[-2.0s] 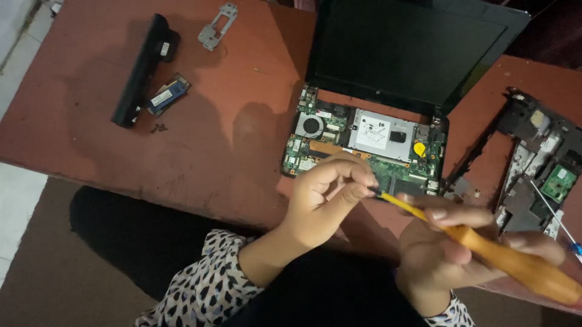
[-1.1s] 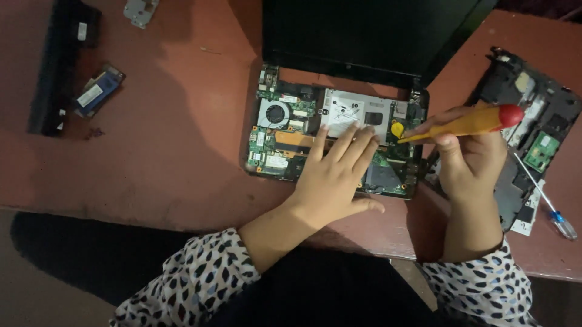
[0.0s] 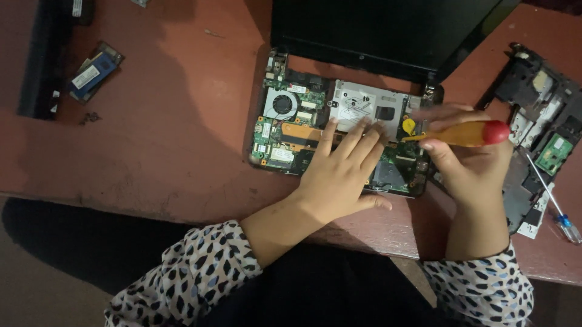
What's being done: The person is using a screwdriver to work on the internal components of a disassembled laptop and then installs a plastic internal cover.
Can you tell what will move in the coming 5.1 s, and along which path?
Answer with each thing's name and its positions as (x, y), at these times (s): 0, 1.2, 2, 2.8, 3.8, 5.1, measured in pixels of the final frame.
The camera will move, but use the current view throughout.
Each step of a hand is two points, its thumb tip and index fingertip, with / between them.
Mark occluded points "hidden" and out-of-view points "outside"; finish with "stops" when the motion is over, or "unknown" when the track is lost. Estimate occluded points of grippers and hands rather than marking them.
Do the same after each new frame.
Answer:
yellow screwdriver with red cap: (459, 134) (468, 119) (467, 127) (470, 126) (467, 125) (462, 124)
right hand: (421, 142)/(432, 125) (426, 122)/(443, 110) (428, 127)/(458, 101) (433, 121)/(460, 100) (440, 130)/(478, 105) (446, 130)/(487, 109)

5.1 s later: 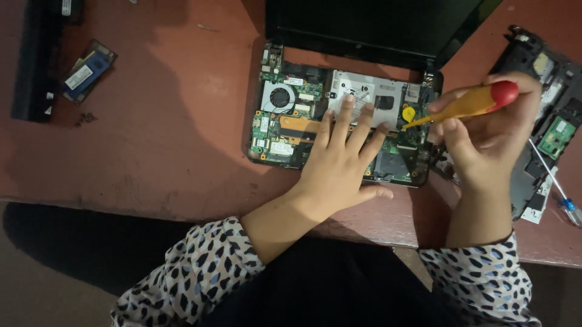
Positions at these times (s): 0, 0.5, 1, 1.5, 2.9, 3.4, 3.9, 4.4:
yellow screwdriver with red cap: (464, 106) (468, 112) (472, 109) (461, 107) (459, 115) (466, 111) (459, 107) (444, 111)
right hand: (447, 113)/(488, 89) (423, 110)/(483, 91) (434, 106)/(496, 84) (441, 117)/(480, 76) (441, 123)/(473, 89) (424, 105)/(479, 87) (442, 114)/(472, 83) (419, 123)/(463, 94)

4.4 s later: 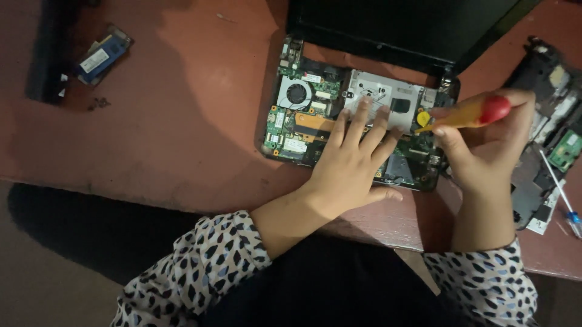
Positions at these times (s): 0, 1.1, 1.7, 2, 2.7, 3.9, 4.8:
yellow screwdriver with red cap: (464, 117) (580, 201) outside outside hidden (514, 237) (471, 166)
plastic internal cover with green touchpad board: (540, 132) (540, 132) (540, 132) (525, 142) hidden (365, 123) (365, 123)
left hand: (402, 200)/(399, 127) (332, 182)/(320, 117) (334, 180)/(313, 111) (318, 146)/(292, 110) (289, 129)/(271, 92) (285, 159)/(277, 142) outside
right hand: (438, 127)/(485, 101) (563, 197)/(570, 208) (569, 160)/outside (561, 157)/(575, 172) unknown

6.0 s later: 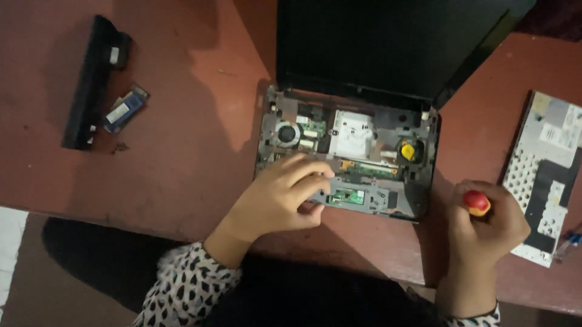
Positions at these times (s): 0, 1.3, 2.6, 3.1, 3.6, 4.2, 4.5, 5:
yellow screwdriver with red cap: (476, 203) (417, 206) (394, 203) (411, 202) (405, 205) (408, 202) (401, 204) (426, 209)
left hand: (317, 199)/(321, 193) (319, 191)/(320, 194) (313, 192)/(308, 191) (312, 194)/(308, 188) (315, 193)/(308, 187) (317, 194)/(310, 186) (315, 192)/(307, 188) (201, 37)/(175, 0)
right hand: (469, 194)/(466, 187) (403, 198)/(406, 187) (389, 194)/(382, 191) (395, 199)/(394, 185) (392, 204)/(391, 189) (397, 200)/(390, 188) (390, 203)/(386, 190) (416, 200)/(416, 195)

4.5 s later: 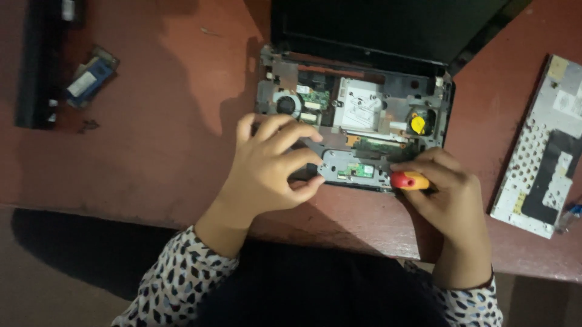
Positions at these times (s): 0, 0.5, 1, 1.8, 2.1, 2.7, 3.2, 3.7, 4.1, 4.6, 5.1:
yellow screwdriver with red cap: (410, 181) (438, 186) (436, 183) (430, 177) (433, 175) (439, 179) (542, 230) (457, 326) outside outside outside
tiny dark screw: hidden hidden hidden hidden (182, 120) (182, 121) (183, 121) (243, 193) (313, 277) (315, 274) (321, 270)
left hand: (320, 171)/(312, 167) outside (201, 45)/(167, 9) (188, 137)/(191, 108) (173, 133)/(180, 107) (184, 120)/(190, 119) (172, 131)/(175, 125) (306, 236)/(298, 236) (315, 274)/(301, 268) (320, 282)/(309, 273) (327, 276)/(315, 269)
right hand: (399, 179)/(395, 166) (428, 176)/(427, 171) (426, 174)/(424, 170) (418, 169)/(420, 168) (417, 168)/(421, 169) (424, 164)/(427, 169) (549, 248)/(517, 183) outside outside outside outside/(454, 317)

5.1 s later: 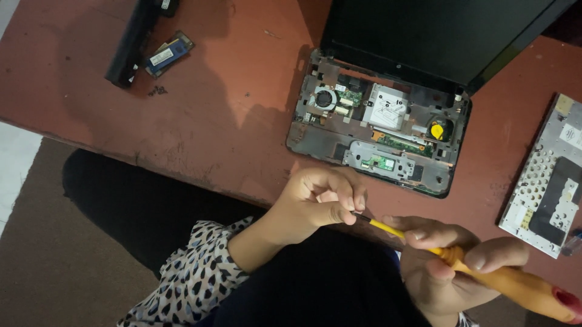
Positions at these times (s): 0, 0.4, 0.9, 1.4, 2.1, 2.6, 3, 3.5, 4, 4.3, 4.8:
yellow screwdriver with red cap: (473, 267) (470, 267) (495, 167) (448, 128) (434, 129) (425, 118) (429, 135) (428, 124) (436, 118) (424, 136) (428, 124)
left hand: (356, 219)/(348, 209) (359, 209)/(357, 208) (355, 178)/(358, 155) (352, 180)/(361, 156) (351, 181)/(361, 156) (353, 179)/(362, 156) stops
right hand: (439, 267)/(467, 258) (435, 271)/(468, 253) (473, 161)/(488, 147) (421, 127)/(424, 121) (400, 130)/(405, 125) (401, 138)/(397, 125) (388, 137)/(412, 130) (398, 135)/(407, 120) (414, 131)/(411, 118) (391, 139)/(413, 129) (400, 135)/(423, 115)

